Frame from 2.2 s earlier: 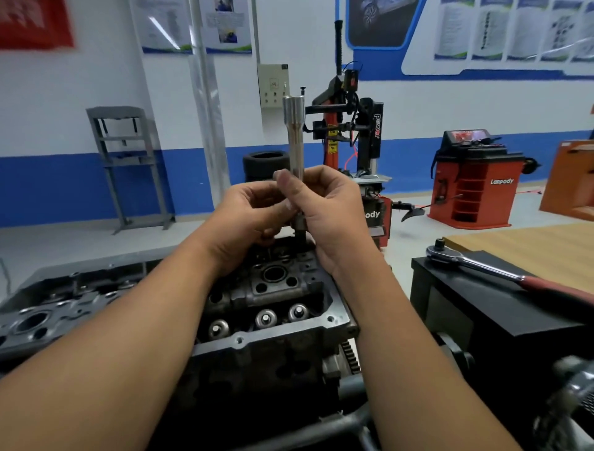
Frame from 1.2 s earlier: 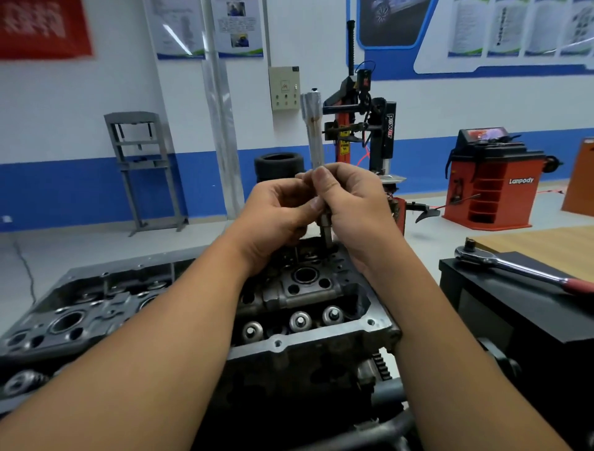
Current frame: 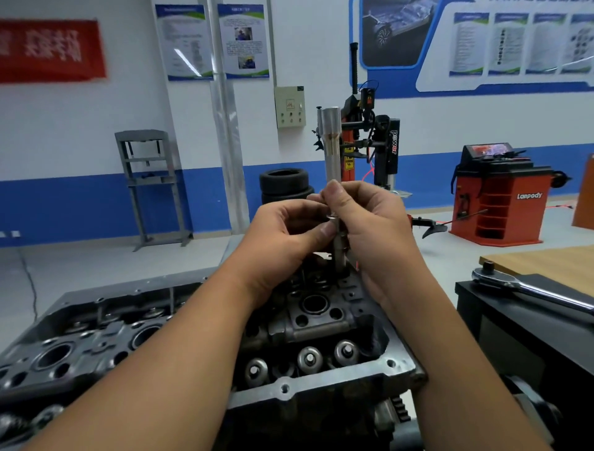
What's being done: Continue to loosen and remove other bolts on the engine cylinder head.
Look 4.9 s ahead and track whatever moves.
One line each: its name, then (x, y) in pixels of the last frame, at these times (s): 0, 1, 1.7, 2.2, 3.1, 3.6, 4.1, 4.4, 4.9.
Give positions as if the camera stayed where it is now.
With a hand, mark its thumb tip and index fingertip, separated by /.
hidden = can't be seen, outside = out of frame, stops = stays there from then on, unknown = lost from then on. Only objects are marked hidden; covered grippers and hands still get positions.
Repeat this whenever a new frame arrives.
chrome extension bar with bit socket: (334, 179) (336, 177) (346, 177) (348, 175) (340, 176) stops
left hand: (330, 229)/(333, 218) (340, 235)/(335, 225) (336, 231)/(350, 218) (341, 229)/(352, 219) (339, 233)/(350, 222) (343, 239)/(339, 227) (343, 237)/(340, 226) (337, 243)/(343, 227) (342, 239)/(335, 225)
right hand: (326, 185)/(323, 200) (324, 181)/(324, 195) (346, 174)/(335, 195) (337, 178)/(332, 196) (342, 174)/(325, 197) (339, 173)/(328, 194) (328, 181)/(330, 195) (340, 177)/(326, 198) (332, 180)/(328, 193)

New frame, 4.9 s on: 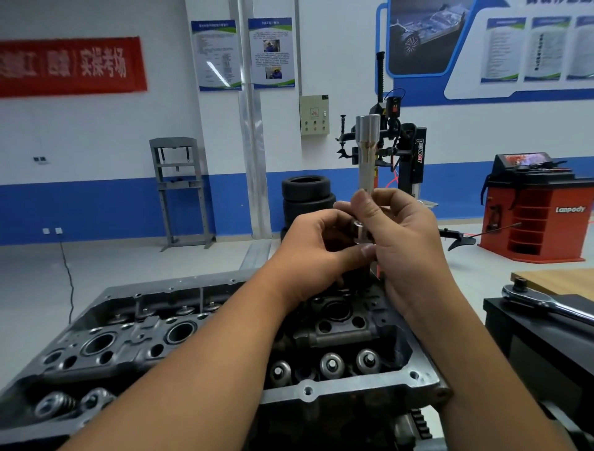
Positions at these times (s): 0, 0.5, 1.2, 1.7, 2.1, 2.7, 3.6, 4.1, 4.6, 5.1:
left hand: (366, 250)/(360, 236) (366, 243)/(364, 233) (366, 242)/(364, 236) (361, 240)/(373, 235) (360, 241)/(374, 233) (366, 241)/(361, 233) (361, 238)/(371, 231) (360, 241)/(362, 235) (366, 242)/(363, 236) (361, 243)/(370, 233)
right hand: (358, 192)/(354, 204) (360, 189)/(351, 205) (360, 191)/(354, 207) (368, 187)/(349, 209) (370, 186)/(353, 207) (360, 191)/(354, 206) (364, 191)/(352, 209) (359, 191)/(348, 210) (357, 196)/(355, 210) (354, 194)/(346, 212)

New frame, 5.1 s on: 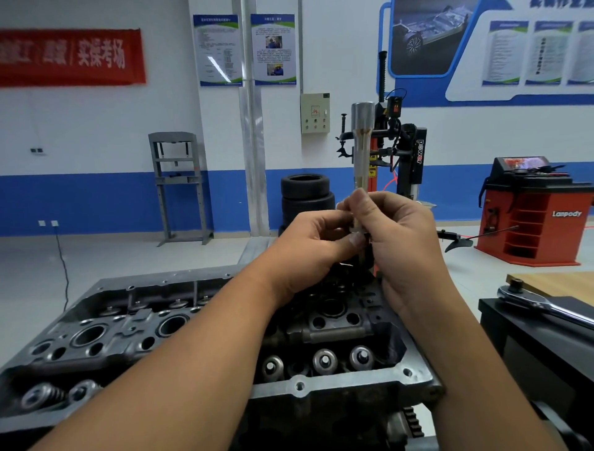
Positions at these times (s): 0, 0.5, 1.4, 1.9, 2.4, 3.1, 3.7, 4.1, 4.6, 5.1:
left hand: (358, 239)/(367, 230) (363, 251)/(362, 234) (369, 255)/(360, 231) (365, 248)/(366, 230) (355, 232)/(367, 227) (356, 230)/(372, 228) (366, 242)/(357, 231) (362, 235)/(357, 231) (361, 229)/(366, 226) (356, 231)/(371, 229)
right hand: (352, 190)/(343, 208) (356, 186)/(342, 208) (350, 188)/(349, 204) (358, 186)/(349, 203) (361, 186)/(344, 205) (363, 186)/(342, 204) (349, 191)/(353, 202) (354, 186)/(356, 200) (351, 190)/(353, 201) (362, 185)/(348, 204)

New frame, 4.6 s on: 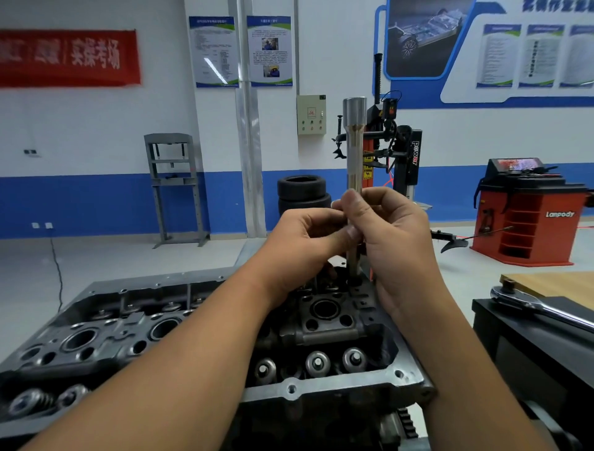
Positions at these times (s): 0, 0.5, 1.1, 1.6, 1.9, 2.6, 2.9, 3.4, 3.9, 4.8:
left hand: (354, 231)/(359, 228) (349, 233)/(365, 231) (357, 241)/(361, 238) (354, 260)/(358, 238) (358, 258)/(359, 240) (364, 264)/(360, 234) (356, 261)/(358, 249) (360, 253)/(354, 242) (359, 253)/(353, 238) (355, 252)/(358, 236)
right hand: (344, 192)/(346, 203) (355, 187)/(341, 207) (347, 191)/(341, 203) (354, 187)/(337, 204) stops

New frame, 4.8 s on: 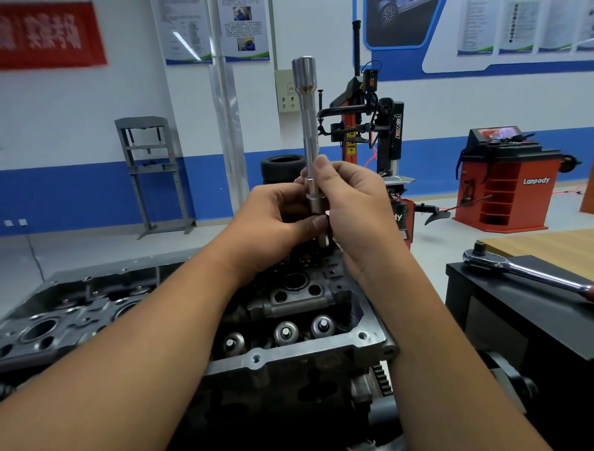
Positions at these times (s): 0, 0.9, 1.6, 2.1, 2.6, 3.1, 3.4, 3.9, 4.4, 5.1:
right hand: (313, 158)/(304, 180) (307, 160)/(303, 183) (302, 164)/(303, 182) (317, 155)/(305, 184) (297, 167)/(310, 180) (311, 161)/(300, 189) (298, 170)/(303, 183) (312, 158)/(301, 183) stops

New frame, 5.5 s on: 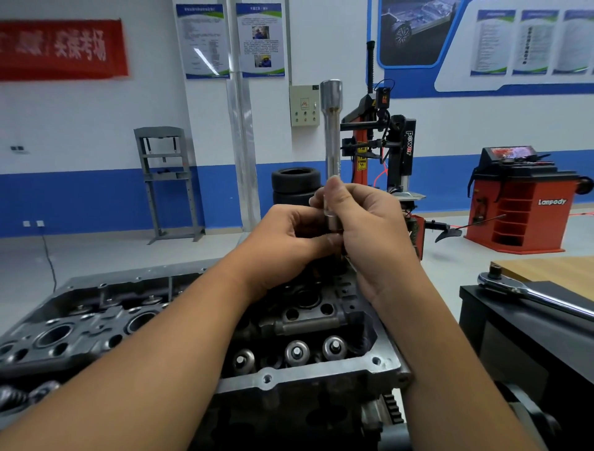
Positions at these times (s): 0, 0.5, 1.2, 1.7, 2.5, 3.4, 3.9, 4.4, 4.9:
right hand: (327, 178)/(314, 203) (325, 176)/(319, 196) (332, 175)/(318, 199) (323, 174)/(320, 197) (321, 178)/(321, 198) (323, 187)/(342, 180) (324, 185)/(336, 182) stops

